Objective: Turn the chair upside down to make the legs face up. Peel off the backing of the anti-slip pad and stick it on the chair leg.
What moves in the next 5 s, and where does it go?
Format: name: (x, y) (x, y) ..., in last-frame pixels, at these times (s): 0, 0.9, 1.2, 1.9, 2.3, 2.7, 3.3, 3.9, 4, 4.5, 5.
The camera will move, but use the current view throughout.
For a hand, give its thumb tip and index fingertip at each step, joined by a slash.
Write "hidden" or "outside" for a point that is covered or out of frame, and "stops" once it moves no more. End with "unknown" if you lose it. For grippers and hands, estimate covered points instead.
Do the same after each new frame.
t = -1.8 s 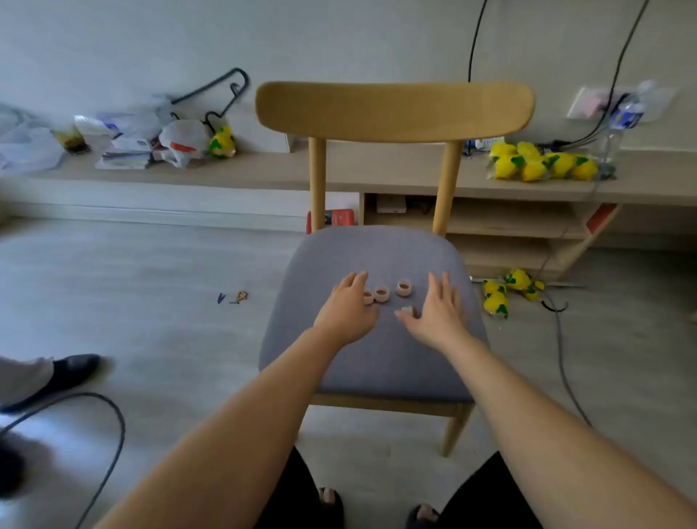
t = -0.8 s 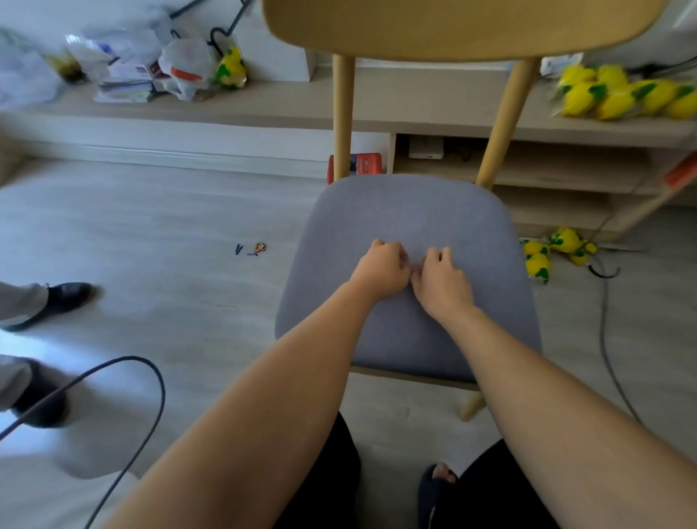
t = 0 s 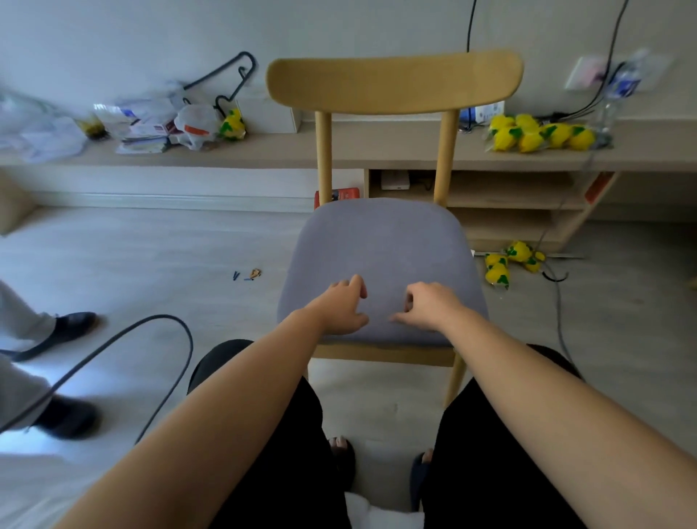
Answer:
wooden chair with gray seat: (383, 245) (384, 247) (385, 246) (392, 225) (392, 213) (388, 204) (389, 202) (391, 208) stops
round brown anti-slip pad: hidden hidden hidden hidden hidden hidden hidden hidden hidden (296, 280) (303, 325)
round brown anti-slip pad: hidden hidden hidden hidden (432, 229) (419, 216) (422, 222) (365, 279) (355, 277) (314, 286) (327, 286)
left hand: (366, 317)/(361, 297) (347, 333)/(358, 280) (350, 324)/(358, 283) (349, 275)/(357, 252) (346, 230)/(354, 207) (340, 211)/(343, 190) (347, 216)/(344, 182) (336, 265)/(334, 260) (328, 255)/(327, 252) (299, 283)/(296, 265) (298, 327)/(306, 332)
right hand: (385, 318)/(407, 309) (400, 344)/(400, 315) (399, 328)/(393, 279) (425, 279)/(422, 267) (430, 229)/(430, 207) (413, 215)/(419, 193) (416, 220)/(421, 187) (342, 273)/(339, 255) (333, 271)/(331, 246) (297, 285)/(298, 270) (305, 326)/(307, 319)

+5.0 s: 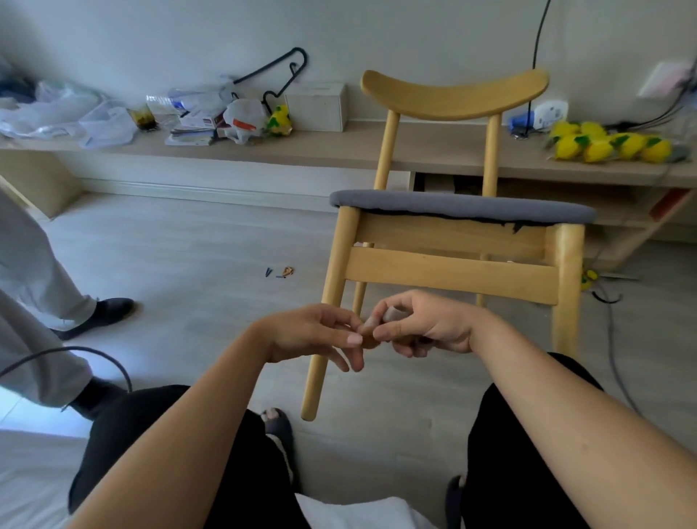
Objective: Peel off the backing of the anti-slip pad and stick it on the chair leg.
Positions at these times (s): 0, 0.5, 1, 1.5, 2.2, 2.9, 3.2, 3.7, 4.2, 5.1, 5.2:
round brown anti-slip pad: (368, 336) (385, 314) (382, 272) (383, 260) (392, 263) (390, 255) (390, 246) (387, 259) (387, 257) (385, 248) (384, 254)
round brown anti-slip pad: (403, 297) (424, 300) (424, 275) (416, 263) (428, 269) (423, 260) stops
bunch of brown anti-slip pads: (412, 342) (435, 332) (419, 304) (411, 289) (419, 293) (415, 280) (417, 280) (419, 283) (420, 287) (416, 282) (411, 290)
left hand: (363, 338)/(368, 343) (378, 316)/(372, 313) (374, 264)/(370, 270) (381, 254)/(379, 250) (393, 266)/(378, 275) (399, 258)/(389, 260) (395, 254)/(392, 256) (390, 271)/(374, 268) (385, 258)/(374, 261) (385, 249)/(389, 252) (379, 255)/(384, 255)
right hand: (371, 337)/(370, 329) (392, 321)/(397, 315) (387, 272)/(399, 275) (388, 256)/(391, 259) (396, 259)/(400, 264) (396, 248)/(395, 244) (397, 248)/(394, 241) (391, 262)/(392, 252) (395, 259)/(393, 259) (395, 249)/(395, 255) (388, 258)/(392, 264)

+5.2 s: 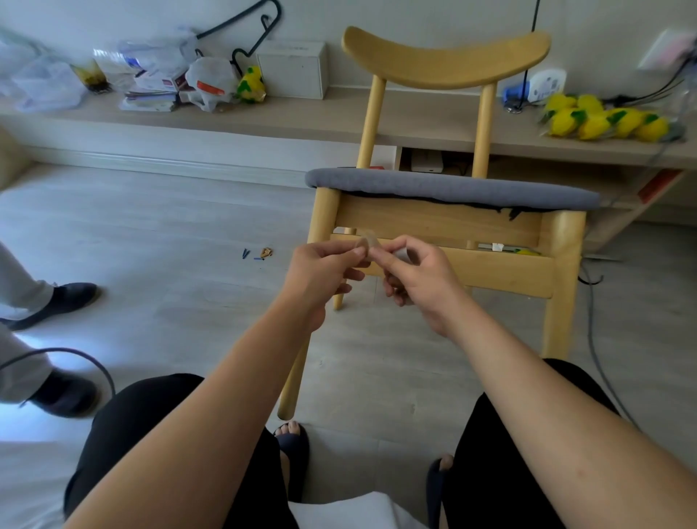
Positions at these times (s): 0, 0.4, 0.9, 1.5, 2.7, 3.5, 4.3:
wooden chair with gray seat: (449, 199) (449, 199) (449, 199) (449, 199) (407, 236) stops
round brown anti-slip pad: (367, 244) (372, 239) (377, 278) (370, 308) (308, 390) (279, 424) (281, 427)
round brown anti-slip pad: (409, 250) (413, 257) (411, 293) hidden hidden hidden hidden
bunch of brown anti-slip pads: (396, 286) hidden hidden hidden (335, 428) (296, 451) (298, 447)
left hand: (361, 246)/(367, 245) (370, 246)/(368, 243) (374, 281)/(371, 275) (370, 312)/(371, 305) (295, 390)/(299, 387) (284, 413)/(282, 431) (274, 419)/(281, 425)
right hand: (371, 250)/(375, 256) (378, 239)/(374, 248) (377, 283)/(376, 275) (368, 303)/(363, 324) (317, 390)/(311, 395) (286, 414)/(275, 428) (297, 424)/(278, 430)

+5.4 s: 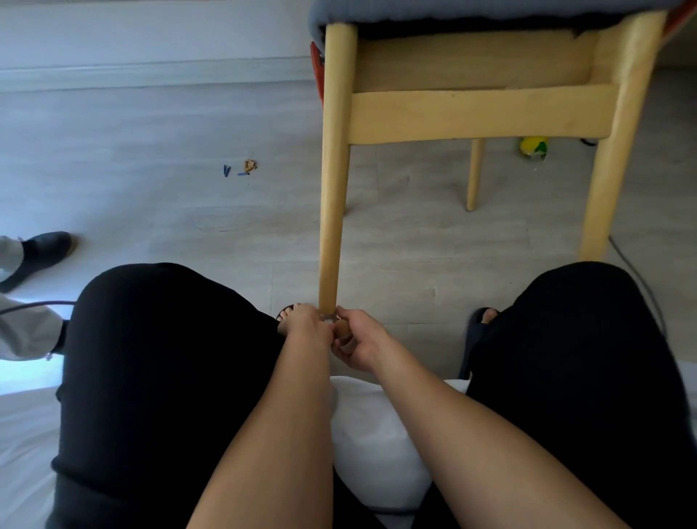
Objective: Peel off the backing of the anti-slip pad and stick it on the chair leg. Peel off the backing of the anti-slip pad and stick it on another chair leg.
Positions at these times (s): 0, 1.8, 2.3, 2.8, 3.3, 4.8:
wooden chair with gray seat: hidden (496, 59) (496, 61) (497, 58) (496, 60) (491, 37)

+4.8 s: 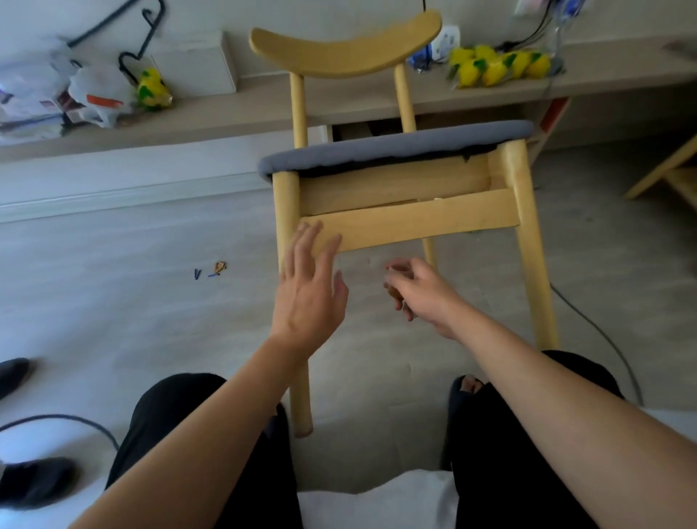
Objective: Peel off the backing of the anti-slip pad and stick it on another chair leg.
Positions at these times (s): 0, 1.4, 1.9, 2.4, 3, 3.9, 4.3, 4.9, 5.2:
wooden chair with gray seat: (394, 169) (434, 171) stops
round brown anti-slip pad: hidden (512, 309) (552, 276) (501, 255) (539, 270) (563, 247) (532, 259) (497, 235) (500, 234)
bunch of brown anti-slip pads: hidden hidden hidden hidden (584, 288) (603, 276) (580, 282) (564, 274) (557, 271)
left hand: (337, 273)/(333, 239) (505, 328)/(508, 316) (555, 288)/(552, 282) (505, 264)/(495, 262) (551, 273)/(528, 267) (555, 257)/(543, 248) (525, 260)/(511, 254) (481, 229)/(485, 232) (498, 225)/(491, 225)
right hand: (388, 273)/(387, 267) (505, 318)/(479, 289) (561, 275)/(533, 256) (509, 257)/(490, 248) (541, 269)/(519, 285) (567, 247)/(536, 258) (543, 265)/(540, 258) (510, 236)/(513, 235) (511, 227)/(508, 233)

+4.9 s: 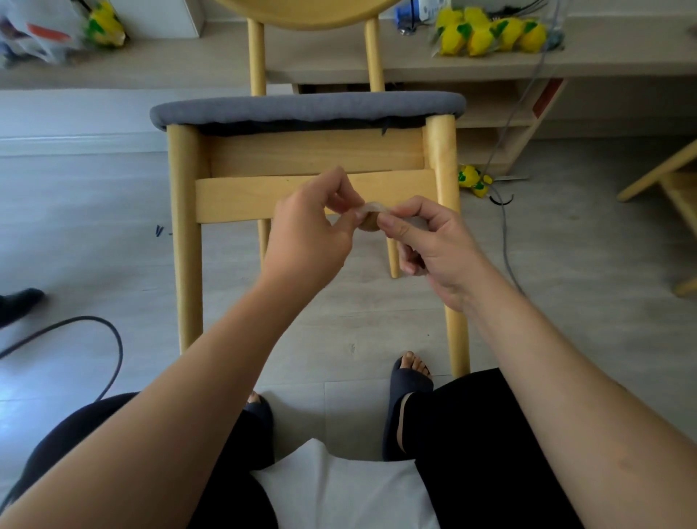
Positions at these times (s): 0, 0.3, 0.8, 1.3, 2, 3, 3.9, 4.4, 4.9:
round brown anti-slip pad: (370, 217) (375, 217) (390, 212) (406, 266) (364, 264) (381, 209) (399, 192) (374, 196) (366, 216)
bunch of brown anti-slip pads: (426, 268) (422, 264) (416, 257) (442, 283) hidden hidden (410, 255) (404, 251) (400, 255)
left hand: (359, 210)/(354, 213) (372, 207)/(362, 206) (382, 213)/(387, 211) (389, 275)/(387, 276) (354, 268)/(340, 259) (385, 212)/(362, 218) (400, 206)/(380, 193) (387, 195)/(363, 203) (369, 202)/(348, 206)
right hand: (382, 220)/(389, 219) (387, 211)/(388, 217) (392, 211)/(391, 208) (408, 243)/(399, 257) (363, 281)/(389, 263) (395, 193)/(404, 210) (394, 195)/(397, 204) (386, 198)/(360, 205) (375, 214)/(365, 228)

